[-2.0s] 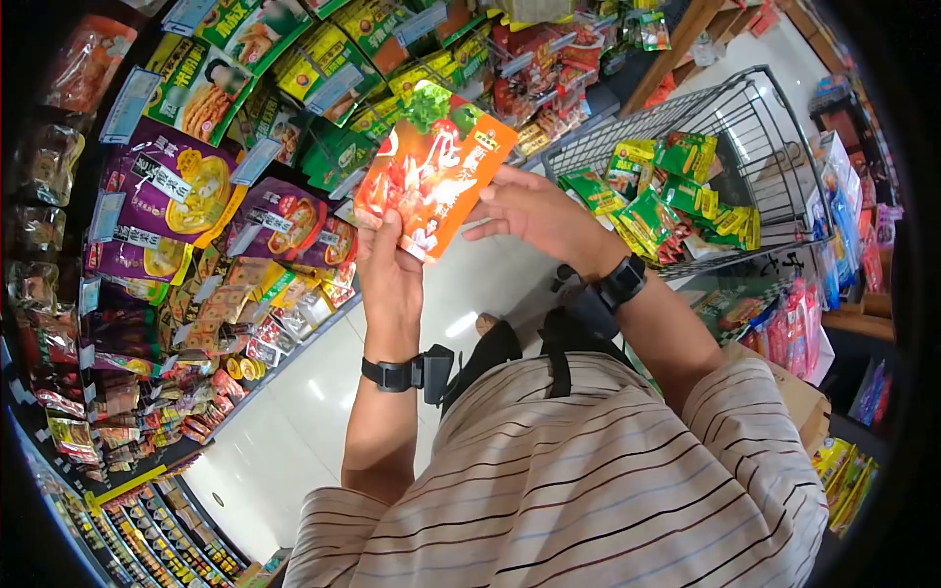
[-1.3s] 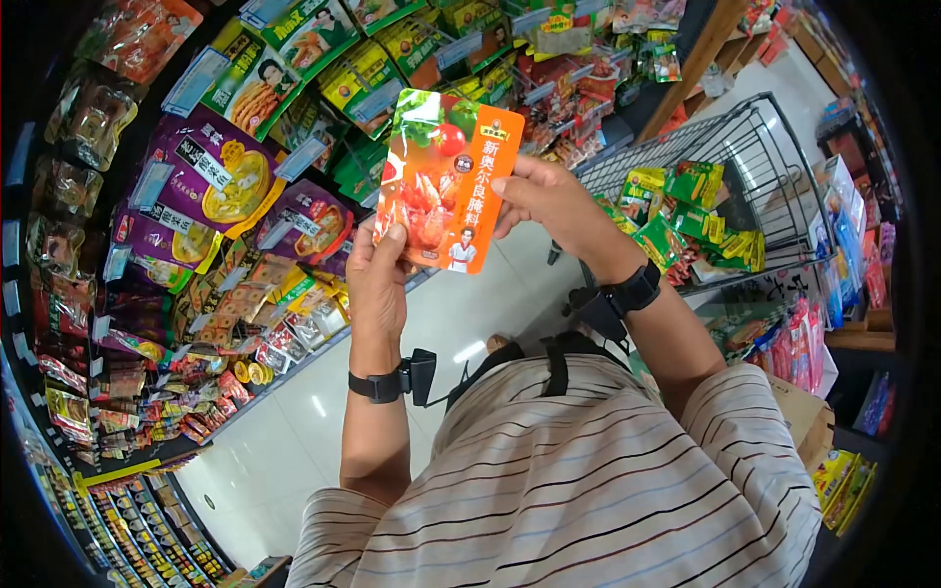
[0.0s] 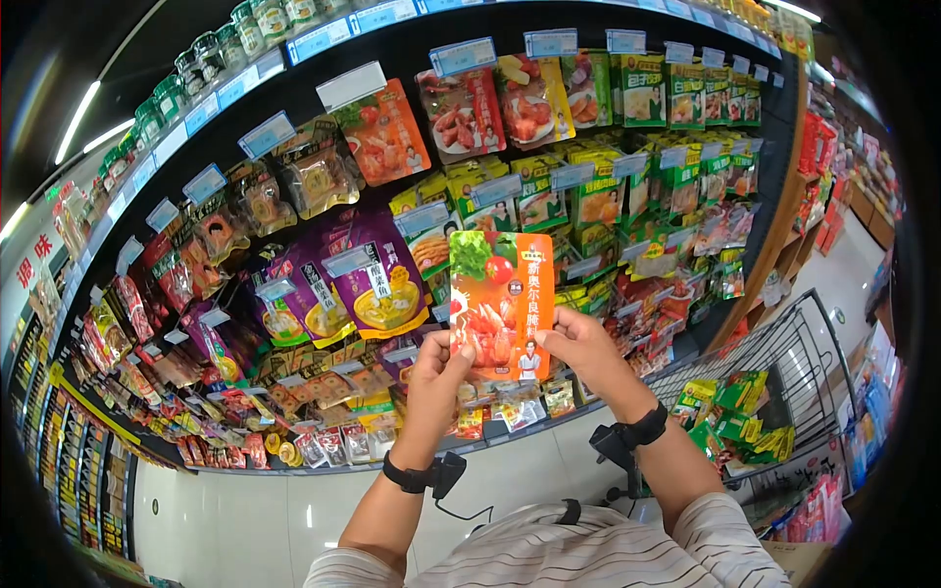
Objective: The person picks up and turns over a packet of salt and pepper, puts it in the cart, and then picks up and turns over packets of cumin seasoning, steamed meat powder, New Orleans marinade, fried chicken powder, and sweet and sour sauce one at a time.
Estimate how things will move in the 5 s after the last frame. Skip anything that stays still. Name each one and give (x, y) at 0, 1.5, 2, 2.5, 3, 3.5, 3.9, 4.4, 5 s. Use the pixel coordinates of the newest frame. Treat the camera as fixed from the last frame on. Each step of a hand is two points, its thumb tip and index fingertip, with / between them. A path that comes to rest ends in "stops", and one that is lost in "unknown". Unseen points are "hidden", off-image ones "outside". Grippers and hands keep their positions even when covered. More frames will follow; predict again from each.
orange New Orleans marinade packet: (501, 306) (426, 284) (416, 222) (354, 193) (347, 187) (348, 186) (349, 186) (334, 186) (322, 182)
left hand: (468, 348)/(468, 340) (406, 323)/(400, 317) (395, 243)/(393, 230) (337, 211)/(337, 202) (332, 204)/(335, 195) (330, 201)/(333, 192) (331, 202)/(335, 193) (318, 204)/(320, 198) (309, 199)/(309, 191)
right hand: (538, 336)/(525, 323) (467, 306)/(460, 301) (454, 234)/(444, 238) (439, 111)/(425, 104) (420, 103)/(402, 96) (399, 93)/(384, 88) (394, 95)/(379, 88) (399, 84)/(377, 79) (401, 72)/(373, 67)

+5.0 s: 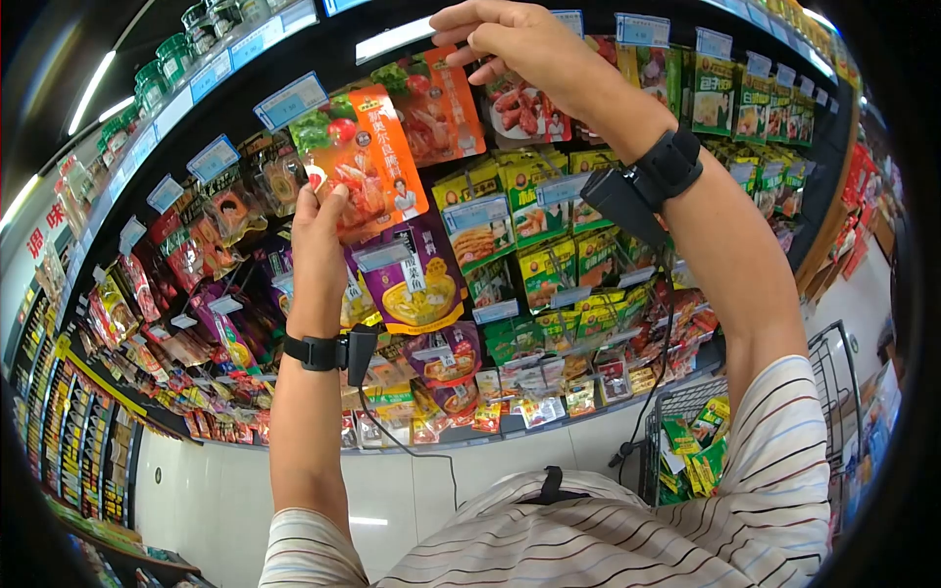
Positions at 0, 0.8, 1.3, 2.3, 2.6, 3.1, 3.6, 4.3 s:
orange New Orleans marinade packet: (360, 163) (382, 149) (391, 145) (423, 126) (426, 124) (427, 121) (429, 152) (426, 125)
left hand: (343, 184)/(342, 172) (360, 174)/(360, 161) (367, 169)/(367, 155) (397, 145)/(400, 131) (401, 148)/(402, 129) (399, 139)/(402, 137) (400, 167)/(407, 156) (399, 138)/(403, 128)
right hand: (478, 33)/(437, 23) (473, 28)/(435, 20) (469, 28)/(435, 19) (467, 17)/(428, 8) (466, 21)/(430, 12) (468, 29)/(430, 19) stops

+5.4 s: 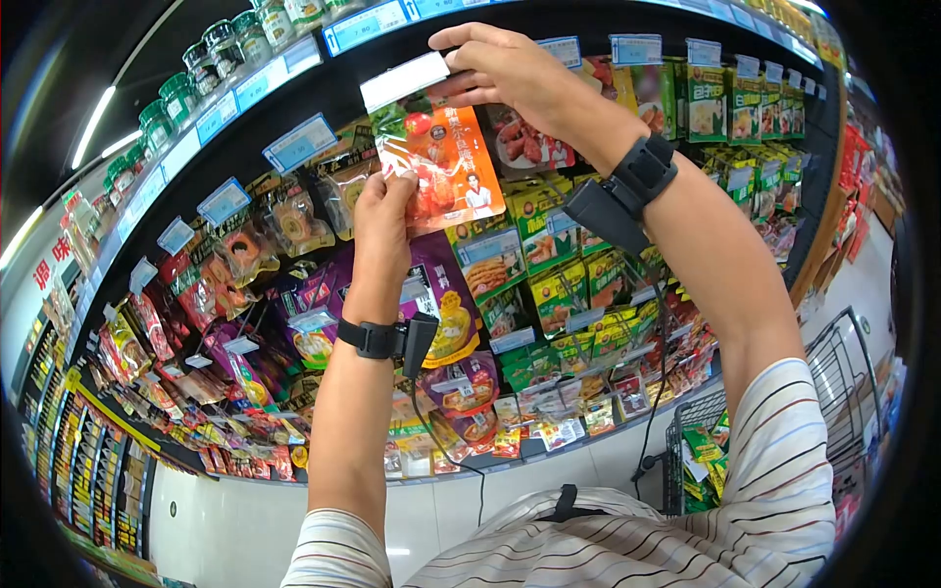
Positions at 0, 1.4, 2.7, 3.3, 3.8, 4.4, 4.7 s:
white fried chicken powder pouch: hidden hidden (804, 462) hidden hidden (760, 501) (774, 485)
left hand: (410, 174)/(415, 171) (542, 423)/(544, 422) (687, 483)/(679, 489) (681, 497)/(669, 509) (675, 497)/(663, 509) (681, 489)/(670, 502) (684, 490)/(675, 499)
right hand: (453, 56)/(432, 50) (579, 409)/(563, 411) (809, 419)/(807, 426) (761, 485)/(763, 488) (763, 494)/(762, 495) (774, 492)/(772, 490) (789, 481)/(785, 482)

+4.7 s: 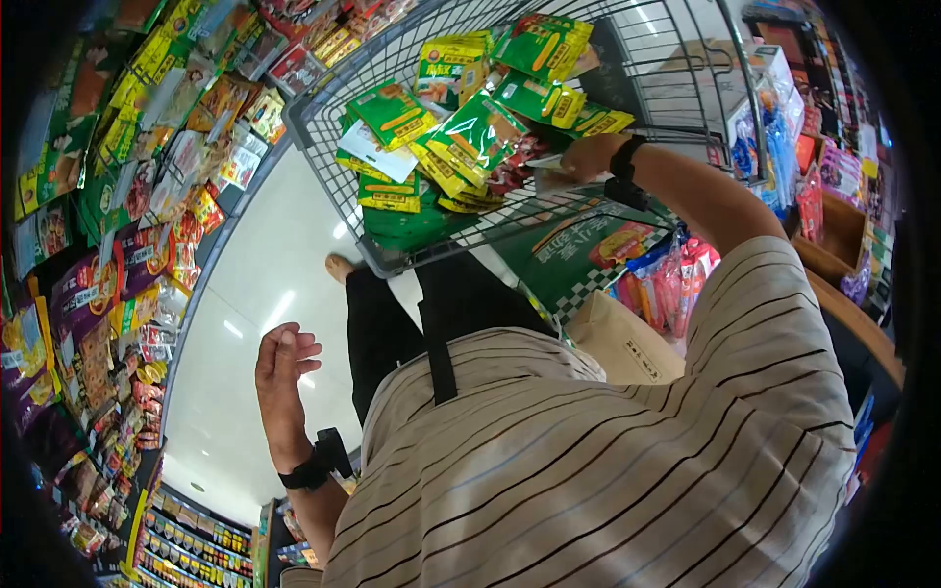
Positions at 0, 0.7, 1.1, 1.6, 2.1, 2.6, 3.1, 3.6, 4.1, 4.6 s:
white fried chicken powder pouch: (557, 173) (311, 508) (218, 552) (136, 442) (164, 431) (232, 379) (242, 362) (248, 326) (227, 292) (217, 277)
left hand: (288, 332)/(298, 328) (221, 440)/(126, 414) (165, 490)/(163, 469) (130, 448)/(127, 423) (160, 450)/(158, 430) (232, 419)/(227, 388) (244, 406)/(241, 380) (239, 371)/(243, 353) (210, 319)/(215, 313) (199, 299)/(206, 295)
right hand: (584, 178)/(577, 174) (277, 504)/(282, 480) (96, 552)/(107, 498) (173, 455)/(159, 412) (200, 447)/(187, 413) (251, 404)/(248, 378) (261, 393)/(253, 369) (261, 350)/(257, 333) (230, 301)/(234, 293) (221, 279)/(226, 277)

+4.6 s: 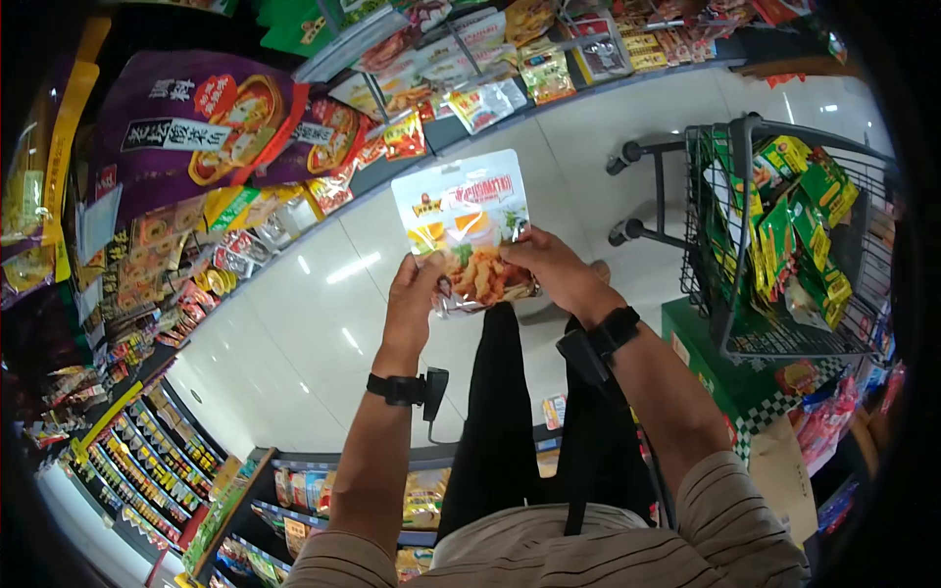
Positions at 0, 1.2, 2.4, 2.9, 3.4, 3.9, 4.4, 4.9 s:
white fried chicken powder pouch: (466, 232) (414, 154) (388, 119) (386, 117) (385, 121) (385, 120) (402, 102) (531, 77)
left hand: (437, 255)/(444, 253) (395, 193)/(399, 191) (379, 162)/(385, 157) (378, 157)/(384, 152) (379, 155)/(384, 152) (383, 151)/(388, 148) (376, 155)/(372, 149) (447, 264)/(449, 263)
right hand: (504, 246)/(501, 245) (454, 172)/(454, 178) (429, 135)/(443, 148) (432, 132)/(442, 143) (431, 128)/(442, 142) (431, 122)/(440, 136) (418, 105)/(423, 108) (474, 204)/(476, 207)

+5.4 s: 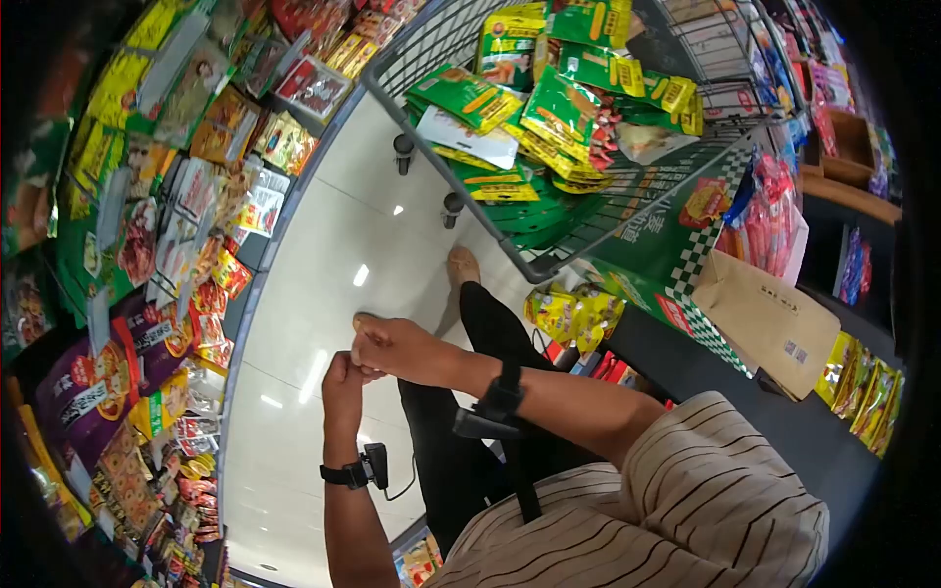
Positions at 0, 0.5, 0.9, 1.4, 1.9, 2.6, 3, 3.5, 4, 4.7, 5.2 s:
green sweet and sour sauce packet: (529, 218) (529, 218) (529, 218) (529, 218) (529, 218) (529, 218) (524, 211) (510, 204) (536, 203) (765, 292) hidden
left hand: (357, 357)/(367, 361) (446, 347)/(447, 353) (473, 369)/(469, 366) (458, 395)/(457, 392) (447, 391)/(447, 389) (441, 393)/(442, 389) (433, 392)/(434, 389) (431, 394)/(432, 389) (428, 400)/(430, 395) (476, 387)/(445, 360) (694, 430)/(660, 345)
right hand: (358, 353)/(368, 359) (517, 335)/(518, 339) (559, 245)/(543, 238) (538, 226)/(526, 223) (544, 223)/(541, 218) (535, 187)/(518, 191) (530, 196)/(513, 197) (518, 196)/(508, 189) (532, 192)/(514, 185) (710, 212)/(685, 212) unknown

